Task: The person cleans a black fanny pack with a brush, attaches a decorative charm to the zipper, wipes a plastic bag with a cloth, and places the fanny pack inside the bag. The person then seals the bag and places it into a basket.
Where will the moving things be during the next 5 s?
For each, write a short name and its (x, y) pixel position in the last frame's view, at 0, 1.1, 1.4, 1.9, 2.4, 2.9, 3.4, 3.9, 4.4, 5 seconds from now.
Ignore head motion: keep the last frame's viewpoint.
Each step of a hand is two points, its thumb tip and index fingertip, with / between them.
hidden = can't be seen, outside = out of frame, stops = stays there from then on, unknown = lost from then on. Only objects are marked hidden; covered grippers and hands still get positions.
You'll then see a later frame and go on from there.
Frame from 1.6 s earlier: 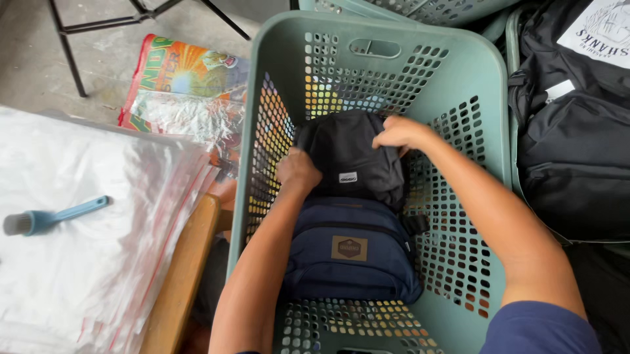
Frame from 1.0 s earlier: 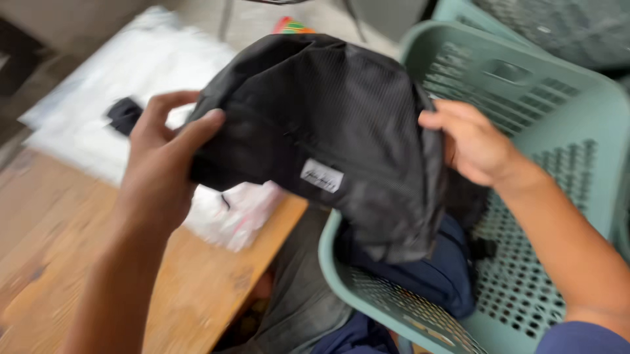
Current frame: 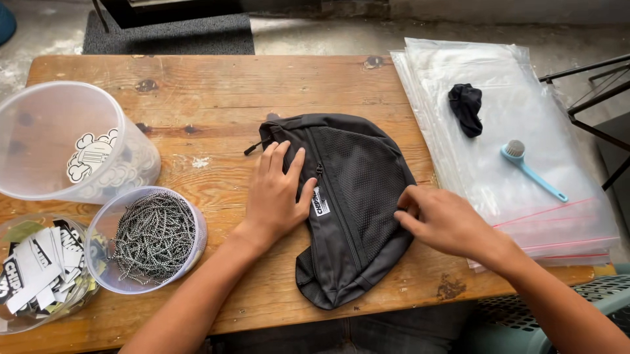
black fanny pack: (346, 202) (348, 201) (348, 201) (348, 201) (348, 201) (348, 201) (352, 208) (353, 212) (351, 215) (348, 204)
light blue brush: (532, 172) (439, 182) (355, 171) (340, 198) (349, 228) (348, 139) (404, 151) (381, 142) (427, 164) (491, 230)
left hand: (312, 180)/(302, 151) (314, 188)/(305, 146) (301, 186)/(296, 148) (300, 184)/(292, 149) (302, 186)/(300, 148) (329, 198)/(331, 168) (351, 181)/(343, 154) (357, 174)/(359, 154) (357, 173)/(359, 153) (425, 213)/(390, 215)
right hand: (397, 214)/(403, 208) (449, 192)/(441, 179) (360, 177)/(351, 170) (343, 209)/(339, 205) (350, 240)/(344, 229) (350, 146)/(344, 137) (404, 156)/(401, 147) (382, 143)/(376, 137) (432, 166)/(424, 161) (495, 233)/(486, 229)

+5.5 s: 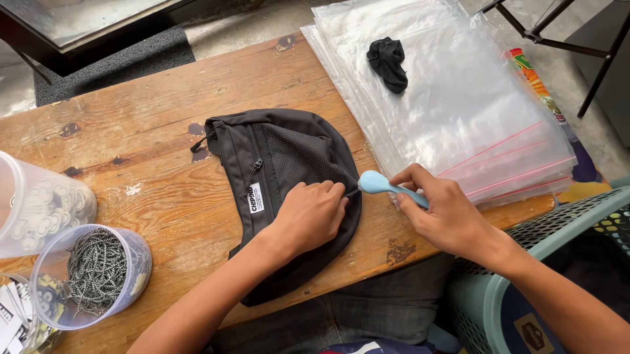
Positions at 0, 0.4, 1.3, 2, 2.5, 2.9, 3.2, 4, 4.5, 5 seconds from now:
black fanny pack: (291, 195) (286, 199) (283, 198) (288, 201) (281, 195) (284, 195) (288, 197) (282, 190) (262, 127) (285, 187)
light blue brush: (399, 191) (355, 259) (367, 181) (298, 146) (264, 176) (296, 272) (307, 300) (366, 195) (360, 61) (299, 102)
left hand: (345, 202)/(337, 201) (325, 185)/(321, 200) (337, 200)/(329, 203) (239, 187)/(235, 161) (235, 189)/(229, 172) (238, 191)/(231, 172) (246, 195)/(246, 178) (228, 200)/(253, 184) (235, 169)/(240, 171) (239, 189)/(221, 173)
right hand: (401, 195)/(391, 186) (355, 258)/(349, 251) (365, 184)/(367, 183) (305, 156)/(294, 146) (265, 187)/(259, 181) (305, 273)/(292, 273) (315, 308)/(297, 300) (348, 180)/(360, 195) (341, 49)/(357, 55) (292, 116)/(305, 99)

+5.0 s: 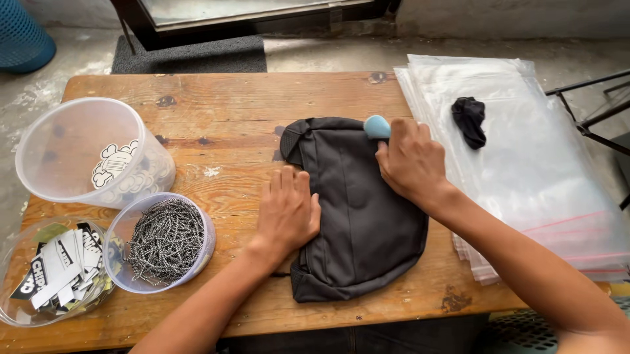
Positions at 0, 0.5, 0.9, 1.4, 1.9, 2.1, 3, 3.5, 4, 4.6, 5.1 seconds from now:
light blue brush: (392, 134) (337, 127) (352, 242) (375, 253) (349, 133) (370, 133) (377, 283) (426, 174) (401, 120) (366, 230) (368, 139)
left hand: (315, 198)/(303, 179) (306, 197)/(313, 159) (311, 200)/(311, 160) (338, 210)/(339, 173) (339, 211)/(344, 177) (338, 211)/(344, 176) (337, 211)/(344, 177) (320, 206)/(323, 170) (317, 199)/(318, 164) stops
right hand: (381, 145)/(397, 133) (340, 137)/(335, 126) (355, 256)/(349, 246) (380, 261)/(367, 254) (348, 136)/(343, 128) (373, 138)/(365, 131) (381, 290)/(374, 282) (435, 189)/(419, 170) (396, 129)/(395, 118) (374, 238)/(356, 230) (368, 141)/(360, 130)

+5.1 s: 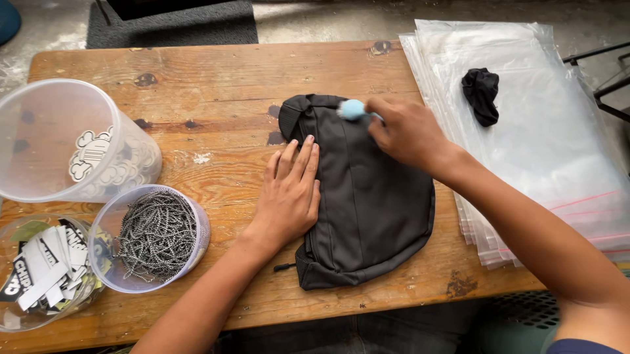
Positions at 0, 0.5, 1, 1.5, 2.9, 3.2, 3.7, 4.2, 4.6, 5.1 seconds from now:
light blue brush: (372, 117) (407, 221) (379, 223) (355, 145) (431, 247) (474, 188) (389, 142) (359, 92) (398, 77) (531, 137)
left hand: (316, 183)/(317, 145) (316, 183)/(322, 144) (318, 185)/(322, 147) (313, 183)/(318, 146) (317, 191)/(325, 151) (316, 191)/(327, 151) (316, 192)/(326, 151) (318, 193)/(325, 152) (318, 192)/(325, 152) (320, 189)/(331, 152)
right hand: (372, 120)/(363, 107) (418, 229)/(400, 219) (383, 231)/(375, 225) (358, 154)/(347, 142) (441, 256)/(414, 235) (477, 200)/(471, 186) (386, 148)/(380, 137) (358, 102)/(352, 87) (401, 85)/(397, 72) (528, 166)/(533, 144)

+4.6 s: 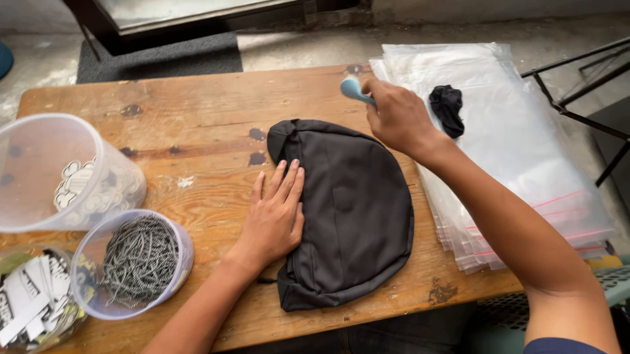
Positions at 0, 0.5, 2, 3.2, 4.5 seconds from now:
black fanny pack: (343, 212) (343, 212) (301, 194) (318, 211) (318, 211)
light blue brush: (366, 98) (501, 145) (507, 161) stops
left hand: (299, 209)/(303, 170) (301, 206)/(309, 170) (307, 194)/(295, 158) (15, 291)/(33, 281) (46, 242)/(43, 215)
right hand: (370, 105)/(366, 94) (498, 173)/(500, 153) (378, 258)/(375, 230) (155, 260)/(149, 262) (62, 176)/(78, 166)

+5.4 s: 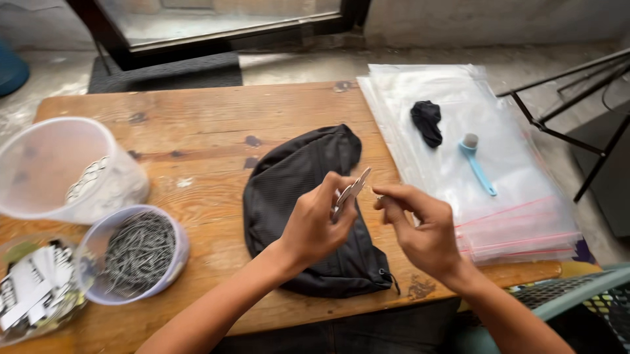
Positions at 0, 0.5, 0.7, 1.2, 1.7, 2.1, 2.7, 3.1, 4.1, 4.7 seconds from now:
skull-and-crossbones charm tag: (350, 194) (352, 222) (352, 223) (355, 223) (354, 219) (349, 218) (329, 232) (322, 234) stops
short metal ball chain: (382, 201) (377, 227) (381, 232) (379, 229) (370, 217) (370, 227) (366, 234) (357, 239) (382, 231) (379, 242)
left hand: (353, 199)/(354, 189) (352, 228)/(343, 235) (355, 229)/(344, 236) (356, 229)/(346, 234) (354, 225)/(348, 229) (342, 219)/(343, 226) (321, 236)/(324, 239) (353, 263)/(362, 223) (373, 236)/(374, 232) (381, 241)/(380, 241)
right hand: (382, 200)/(372, 187) (371, 223)/(371, 224) (371, 225)/(372, 227) (373, 225)/(369, 225) (367, 220)/(368, 207) (371, 223)/(359, 222) (387, 224)/(376, 223) (375, 236)/(362, 228) (400, 231)/(396, 230) (386, 279)/(387, 264)

